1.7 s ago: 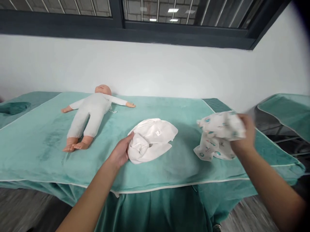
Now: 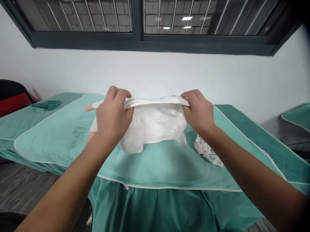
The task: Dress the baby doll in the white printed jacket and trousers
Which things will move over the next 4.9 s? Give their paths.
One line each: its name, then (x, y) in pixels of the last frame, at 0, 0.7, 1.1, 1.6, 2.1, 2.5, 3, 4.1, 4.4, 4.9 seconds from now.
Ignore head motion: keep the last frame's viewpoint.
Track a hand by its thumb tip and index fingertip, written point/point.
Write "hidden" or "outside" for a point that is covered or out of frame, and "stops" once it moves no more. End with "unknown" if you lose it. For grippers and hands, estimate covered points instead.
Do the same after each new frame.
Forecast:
white printed baby jacket: (153, 122) (158, 128) (157, 125) (156, 129) (158, 128) (158, 124) (155, 125) stops
left hand: (128, 105)/(131, 99) (123, 114)/(125, 110) (133, 111)/(131, 110) (144, 119)/(146, 116) (149, 116)/(148, 113) (146, 117)/(147, 108) (148, 115)/(145, 106) (153, 115)/(148, 111) stops
right hand: (185, 107)/(177, 101) (195, 111)/(189, 110) (182, 111)/(180, 110) (162, 118)/(160, 118) (164, 118)/(165, 115) (168, 117)/(165, 107) (162, 116)/(162, 116) (181, 123)/(187, 121) (176, 126)/(177, 122) (177, 125)/(177, 126)

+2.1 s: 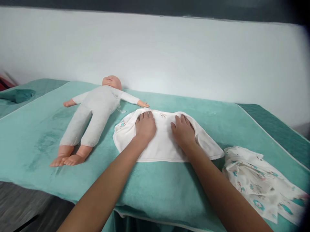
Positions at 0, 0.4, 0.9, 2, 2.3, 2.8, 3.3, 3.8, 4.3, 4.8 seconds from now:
left hand: (152, 119)/(151, 113) (148, 120)/(150, 106) (151, 118)/(147, 104) (157, 116)/(151, 110) (157, 117)/(152, 111) (156, 117)/(153, 112) stops
right hand: (174, 122)/(175, 117) (180, 121)/(177, 106) (172, 119)/(171, 119) (201, 133)/(208, 129) (195, 141)/(196, 133) (195, 138)/(194, 138) (214, 118)/(218, 118) (206, 110)/(207, 112) (208, 116)/(208, 111) (170, 126)/(170, 127)

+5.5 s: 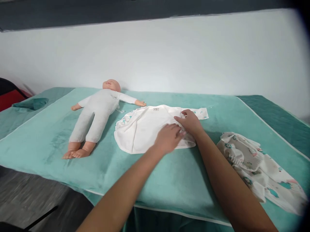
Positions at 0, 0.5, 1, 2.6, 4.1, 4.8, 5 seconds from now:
baby doll: (100, 104) (100, 104) (100, 104) (102, 107) (160, 120) (167, 119) (167, 119)
white printed baby jacket: (154, 129) (159, 128) (153, 132) (129, 136) (129, 136) (142, 135) (142, 135)
left hand: (182, 131)/(180, 130) (158, 144)/(161, 136) (127, 128)/(125, 123) (84, 114)/(93, 113) (146, 131)/(145, 123) (123, 119)/(123, 119) (123, 117)/(122, 118)
right hand: (176, 117)/(181, 113) (197, 118)/(193, 112) (189, 132)/(190, 125) (102, 92)/(111, 94) (126, 122)/(131, 119) (134, 117)/(137, 115) (134, 116)/(139, 115)

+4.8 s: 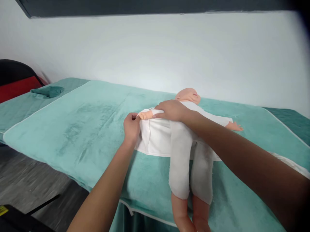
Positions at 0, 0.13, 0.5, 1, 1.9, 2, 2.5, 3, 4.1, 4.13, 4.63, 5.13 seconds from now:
baby doll: (190, 122) (190, 123) (190, 122) (187, 122) (185, 123) (185, 123) (185, 123) (185, 123) (180, 125) (180, 125) (175, 121) (166, 116)
white printed baby jacket: (160, 137) (160, 137) (160, 138) (160, 135) (170, 130) (166, 127) (164, 126) (167, 127) (166, 127) (165, 127) (192, 138) (192, 138)
left hand: (141, 117)/(141, 117) (142, 115)/(140, 116) (152, 115)/(154, 117) (162, 111)/(159, 116) (166, 119)/(171, 114) (150, 124)/(153, 114) (131, 118)/(134, 107) (160, 142)/(162, 143) (172, 117)/(169, 122) (171, 120)/(167, 127) (192, 102)/(191, 96) (196, 103)/(201, 101)
right hand: (154, 116)/(155, 114) (154, 115)/(157, 115) (156, 116)/(160, 116) (209, 113)/(209, 113) (208, 115)/(205, 114) (208, 115)/(204, 115) (208, 116)/(205, 118) (203, 114)/(204, 115) (200, 113)/(190, 114) (199, 113)/(190, 113) (194, 114)/(185, 108) (205, 110)/(200, 110)

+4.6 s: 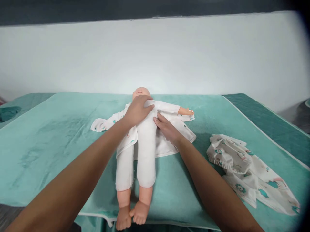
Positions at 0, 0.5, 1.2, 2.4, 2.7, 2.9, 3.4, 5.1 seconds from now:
baby doll: (140, 126) (134, 122) (131, 120) (136, 132) stops
white printed baby jacket: (162, 139) (162, 139) (163, 128) (133, 127) (133, 126) (134, 126) (134, 128) (145, 127)
left hand: (152, 106)/(153, 100) (160, 105)/(164, 102) (161, 109)/(157, 107) (133, 109)/(132, 106) (137, 100)/(138, 99) (135, 104)/(137, 106) (111, 154)/(113, 151) unknown
right hand: (154, 117)/(149, 112) (166, 111)/(164, 111) (186, 100)/(171, 110) (149, 138)/(144, 142) (147, 136)/(145, 140) (144, 139)/(152, 146) (152, 154)/(155, 147) (195, 113)/(196, 109)

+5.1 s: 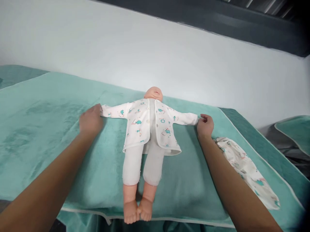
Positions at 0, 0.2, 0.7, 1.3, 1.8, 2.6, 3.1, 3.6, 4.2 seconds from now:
baby doll: (150, 129) (150, 129) (152, 123) (152, 116) stops
white printed baby jacket: (150, 125) (151, 125) (152, 119) (153, 112) stops
white printed baby trousers: (245, 169) (245, 169) (245, 169) (245, 170) (248, 189) hidden hidden hidden hidden
right hand: (199, 119)/(199, 115) (193, 119)/(192, 117) (170, 115)/(170, 113) (216, 162)/(215, 151) (219, 136)/(220, 143) (229, 146)/(205, 134) unknown

